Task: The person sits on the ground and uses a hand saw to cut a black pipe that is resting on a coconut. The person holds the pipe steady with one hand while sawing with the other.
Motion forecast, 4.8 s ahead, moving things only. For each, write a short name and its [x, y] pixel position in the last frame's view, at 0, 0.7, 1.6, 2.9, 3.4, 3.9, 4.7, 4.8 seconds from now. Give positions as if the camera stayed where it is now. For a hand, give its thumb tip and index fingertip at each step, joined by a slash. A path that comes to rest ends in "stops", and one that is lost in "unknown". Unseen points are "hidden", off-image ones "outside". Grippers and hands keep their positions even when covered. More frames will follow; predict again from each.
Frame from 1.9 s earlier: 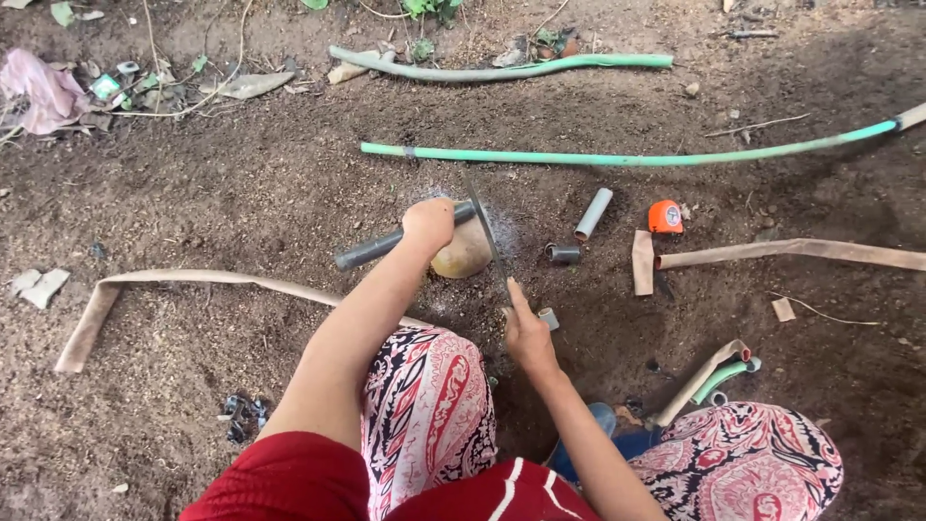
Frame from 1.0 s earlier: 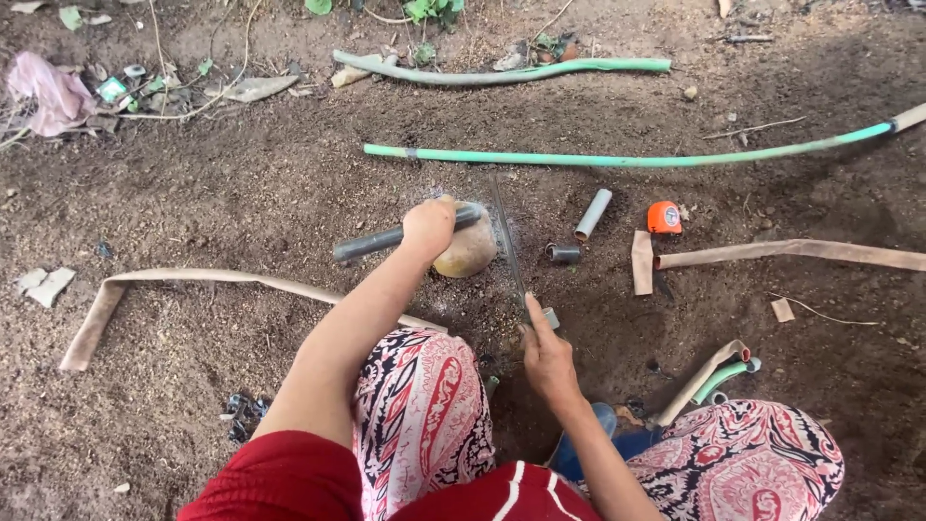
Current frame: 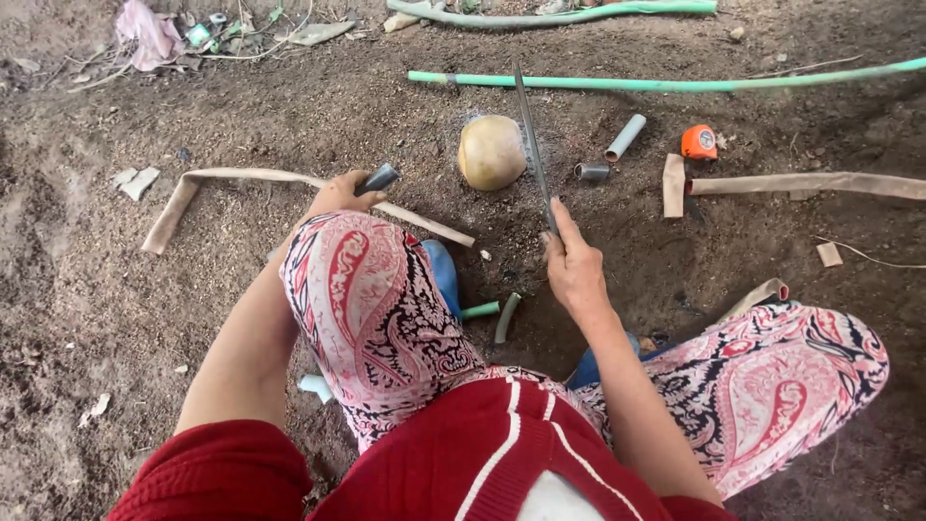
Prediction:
long black pipe: [365, 185] [397, 155] [401, 155] stops
hand saw: [537, 162] [512, 190] [488, 156] [483, 147] [482, 139] [480, 132] [481, 148] [476, 126]
left hand: [384, 202]/[374, 184] [441, 153]/[434, 128] [421, 142]/[423, 150] [432, 141]/[432, 143] stops
right hand: [548, 235]/[553, 200] [518, 264]/[527, 235] [494, 219]/[498, 194] [496, 218]/[496, 183] [489, 198]/[492, 164] [491, 189]/[492, 155] [496, 205]/[495, 173] [490, 182]/[489, 152]

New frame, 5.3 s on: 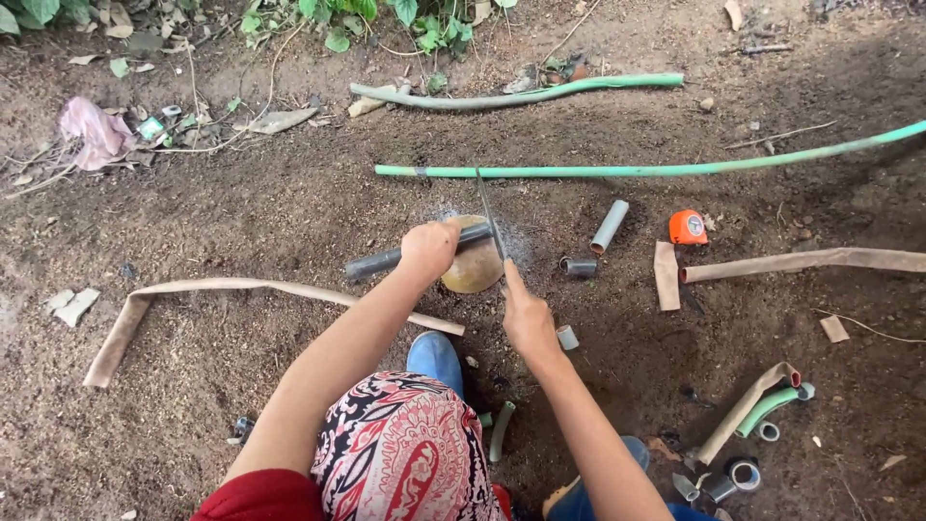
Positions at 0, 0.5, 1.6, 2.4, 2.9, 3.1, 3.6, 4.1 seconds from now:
hand saw: [493, 234] [495, 235] [501, 237] [496, 233] [497, 236] [498, 235] [497, 251] [500, 261]
right hand: [510, 293]/[507, 258] [515, 305]/[511, 267] [516, 304]/[516, 267] [510, 296]/[509, 260] [512, 299]/[510, 264] [508, 299]/[509, 265] [510, 329]/[512, 293] [517, 342]/[517, 304]

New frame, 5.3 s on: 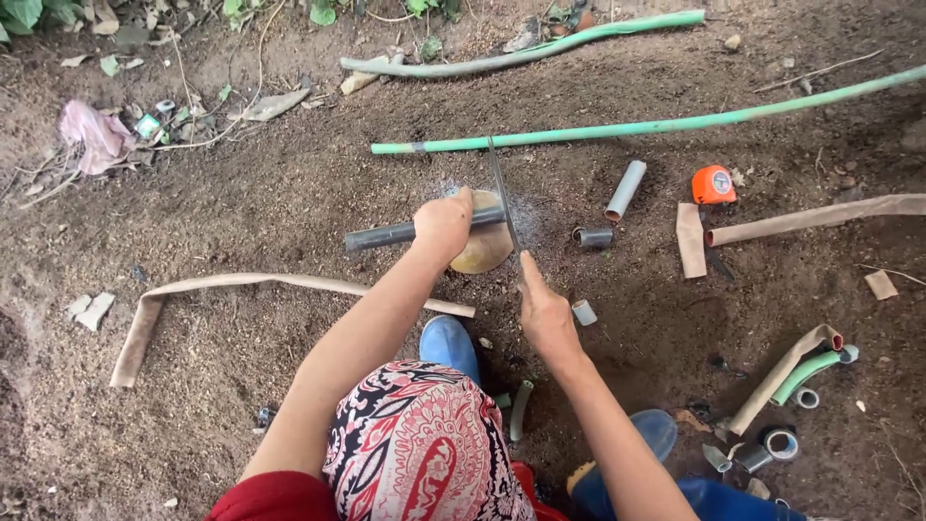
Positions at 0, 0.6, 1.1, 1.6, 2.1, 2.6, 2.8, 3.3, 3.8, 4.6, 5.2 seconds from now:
hand saw: [508, 214] [514, 229] [515, 224] [508, 210] [506, 206] [510, 214] [520, 238] [519, 228] [512, 216] [520, 239] [511, 212]
right hand: [529, 293]/[526, 254] [536, 307]/[534, 271] [536, 303]/[535, 265] [531, 285]/[528, 247] [526, 274]/[524, 238] [531, 285]/[525, 243] [542, 322]/[541, 283] [539, 308]/[537, 268] [535, 294]/[533, 254] [543, 319]/[538, 281] [529, 284]/[530, 245]

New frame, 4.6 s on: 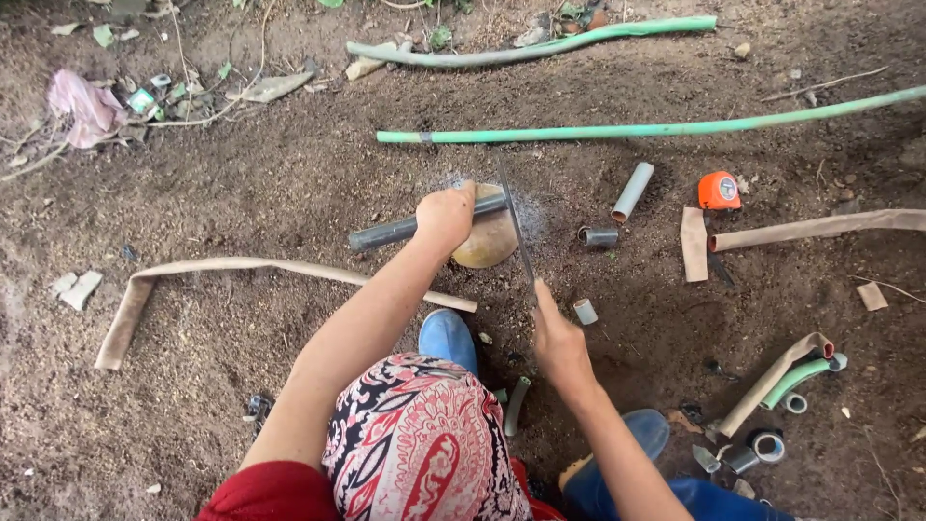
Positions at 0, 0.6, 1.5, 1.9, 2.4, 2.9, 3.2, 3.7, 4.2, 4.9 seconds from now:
long black pipe: [427, 223] [428, 222] [427, 222] [428, 224] [427, 223] [427, 220] [430, 224] [432, 219] [454, 197] [451, 219]
hand saw: [519, 234] [512, 207] [510, 202] [511, 203] [512, 209] [512, 205] [511, 200] [513, 203] [549, 179] [535, 193]
left hand: [462, 202]/[463, 203] [462, 201]/[462, 203] [460, 201]/[462, 200] [461, 201]/[463, 203] [463, 201]/[461, 204] [461, 201]/[462, 199] [465, 201]/[464, 200] [467, 198]/[467, 199] [493, 176]/[488, 171] [485, 196]/[485, 191]
right hand: [540, 315]/[537, 276] [528, 279]/[530, 240] [528, 270]/[526, 231] [529, 275]/[528, 238] [530, 282]/[528, 244] [526, 278]/[526, 240] [528, 269]/[527, 233] [523, 271]/[527, 230] [562, 248]/[566, 198] [549, 271]/[551, 230]

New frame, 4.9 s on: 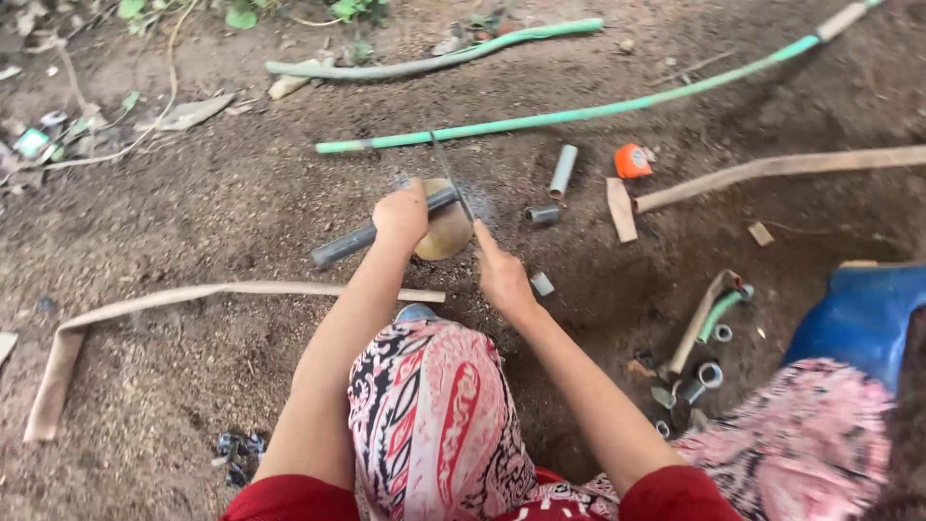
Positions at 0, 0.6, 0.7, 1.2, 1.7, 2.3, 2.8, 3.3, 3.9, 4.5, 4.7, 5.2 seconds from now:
hand saw: [457, 191] [471, 179] [469, 177] [474, 207] [477, 220] [474, 220] [473, 220] [473, 211] [462, 189] [475, 216] [465, 193] [460, 180]
left hand: [413, 201]/[413, 197] [424, 201]/[427, 176] [421, 204]/[422, 177] [410, 197]/[411, 179] [405, 197]/[407, 179] [406, 201]/[406, 178] [406, 201]/[407, 180] [408, 198]/[408, 181] [407, 200]/[409, 187] [408, 198]/[407, 184] stops
right hand: [482, 259]/[477, 222] [501, 248]/[496, 215] [500, 245]/[492, 213] [504, 278]/[499, 244] [511, 293]/[503, 257] [508, 291]/[500, 257] [506, 293]/[498, 257] [500, 278]/[493, 241] [490, 257]/[484, 220] [502, 285]/[496, 249] [494, 255]/[486, 220] [486, 248]/[482, 212]

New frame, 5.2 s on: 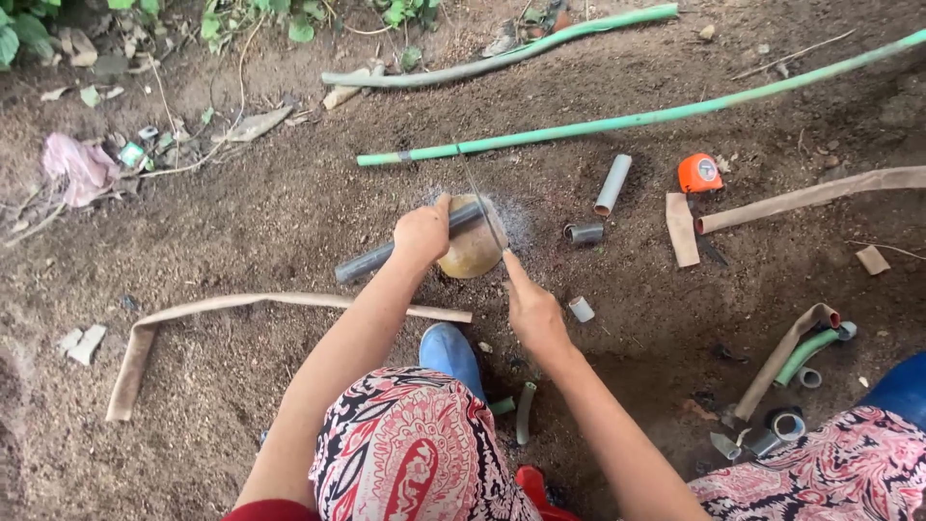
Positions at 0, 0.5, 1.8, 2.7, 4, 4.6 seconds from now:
hand saw: [483, 211] [493, 227] [493, 220] [504, 250] [497, 240] [508, 258]
right hand: [510, 286]/[506, 247] [509, 289]/[505, 254] [518, 293]/[512, 256] [525, 323]/[522, 286] [520, 314]/[517, 273] [530, 334]/[528, 297]

